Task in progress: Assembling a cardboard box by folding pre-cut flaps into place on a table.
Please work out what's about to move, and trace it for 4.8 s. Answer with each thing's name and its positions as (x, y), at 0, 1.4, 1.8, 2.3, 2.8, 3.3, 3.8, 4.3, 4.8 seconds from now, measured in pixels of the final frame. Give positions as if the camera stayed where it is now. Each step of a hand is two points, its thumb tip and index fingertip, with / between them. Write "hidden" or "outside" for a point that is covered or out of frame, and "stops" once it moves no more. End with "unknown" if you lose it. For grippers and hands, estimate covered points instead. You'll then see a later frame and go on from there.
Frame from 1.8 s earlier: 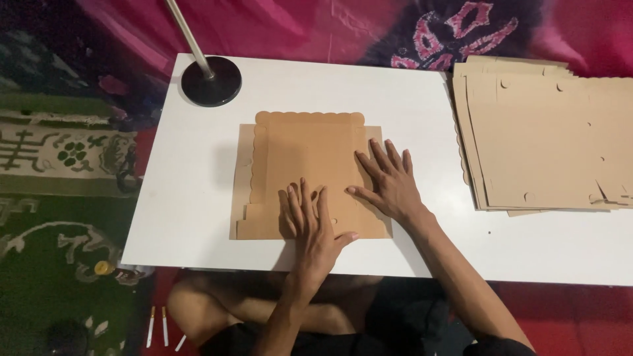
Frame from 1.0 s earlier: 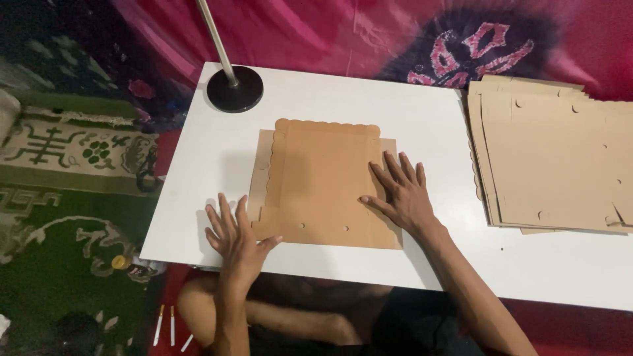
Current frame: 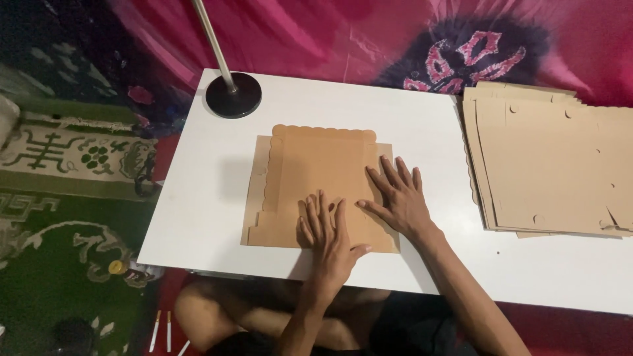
left hand: (371, 249)/(344, 202) (384, 254)/(359, 208) (357, 253)/(327, 211) (278, 252)/(231, 218) (359, 248)/(331, 205) (343, 249)/(300, 202) (275, 248)/(230, 208) (370, 249)/(337, 201) (290, 253)/(243, 209)

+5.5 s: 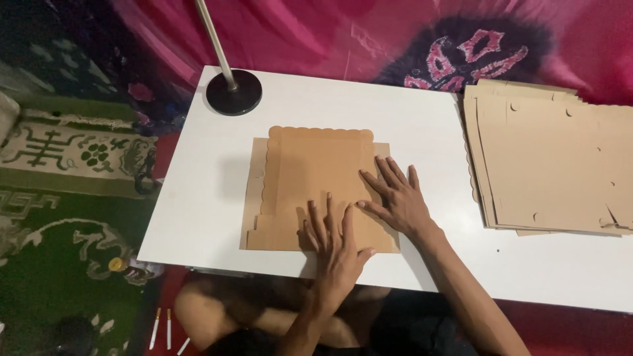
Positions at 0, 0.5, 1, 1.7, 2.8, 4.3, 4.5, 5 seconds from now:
left hand: (374, 253)/(352, 206) (346, 253)/(305, 205) (280, 247)/(228, 211) (373, 252)/(344, 204) (305, 245)/(264, 201) (373, 246)/(341, 195) (368, 251)/(331, 198) (276, 250)/(229, 209)

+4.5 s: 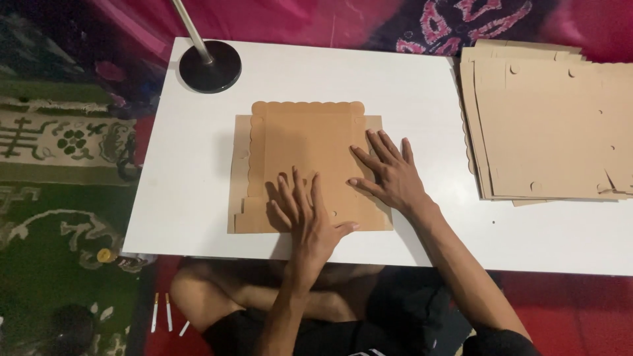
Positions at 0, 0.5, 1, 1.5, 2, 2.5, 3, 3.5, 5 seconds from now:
folded brown cardboard box blank with scalloped edges: (309, 169) (309, 169) (307, 169) (308, 170) (311, 170) (317, 161) (316, 160) (314, 161) (326, 147)
left hand: (360, 228)/(318, 176) (265, 234)/(210, 195) (359, 230)/(325, 180) (311, 232)/(266, 185) (275, 233)/(249, 193) (285, 224)/(274, 197) (282, 224)/(273, 197) (279, 224)/(272, 198) (303, 203)/(280, 162)
right hand: (350, 181)/(352, 150) (348, 181)/(350, 149) (348, 181)/(350, 148) (348, 182)/(350, 150) (348, 179)/(352, 148) (288, 230)/(304, 215) (360, 216)/(377, 204) (347, 218)/(353, 207) (365, 143)/(381, 123)

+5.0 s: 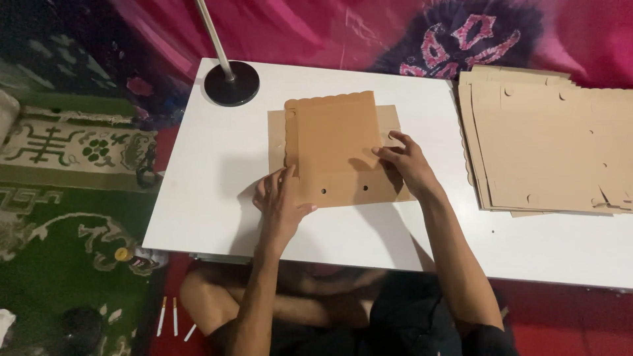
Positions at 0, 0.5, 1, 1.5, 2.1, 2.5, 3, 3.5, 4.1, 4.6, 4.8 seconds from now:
folded brown cardboard box blank with scalloped edges: (337, 155) (350, 140) (347, 173) stops
left hand: (313, 207)/(293, 168) (319, 203)/(292, 163) (316, 217)/(293, 187) (310, 227)/(307, 215) (310, 231)/(310, 215) (305, 231)/(312, 215) (309, 228)/(313, 223) (309, 234)/(310, 224) (308, 231)/(308, 225) (308, 233)/(309, 227) (313, 231)/(310, 224)
right hand: (374, 152)/(389, 136) (387, 168)/(393, 136) (381, 210)/(413, 174) (334, 225)/(339, 209) (313, 236)/(325, 211) (377, 230)/(397, 209) (389, 221)/(392, 209) (316, 236)/(325, 215) (385, 228)/(400, 210) (346, 236)/(356, 217) (315, 236)/(323, 216)

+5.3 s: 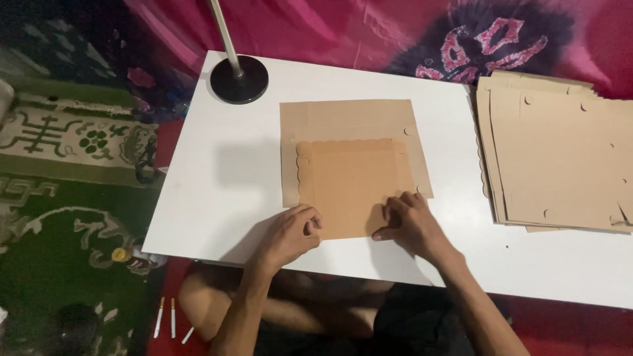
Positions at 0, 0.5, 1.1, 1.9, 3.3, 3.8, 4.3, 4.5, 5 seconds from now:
right hand: (373, 239)/(386, 221) (400, 232)/(407, 224) (330, 242)/(344, 222) (334, 243)/(345, 227) (325, 242)/(332, 224) (365, 239)/(379, 224) (400, 234)/(411, 223) (337, 245)/(345, 228) (352, 242)/(366, 224)

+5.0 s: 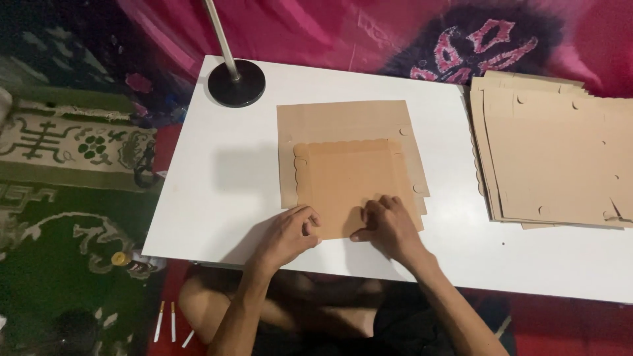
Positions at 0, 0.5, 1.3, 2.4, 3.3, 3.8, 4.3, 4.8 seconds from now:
right hand: (352, 242)/(365, 224) (400, 234)/(413, 221) (346, 244)/(360, 223) (317, 242)/(326, 221) (347, 243)/(357, 232) (336, 243)/(348, 223) (396, 237)/(413, 225) (323, 243)/(331, 225)

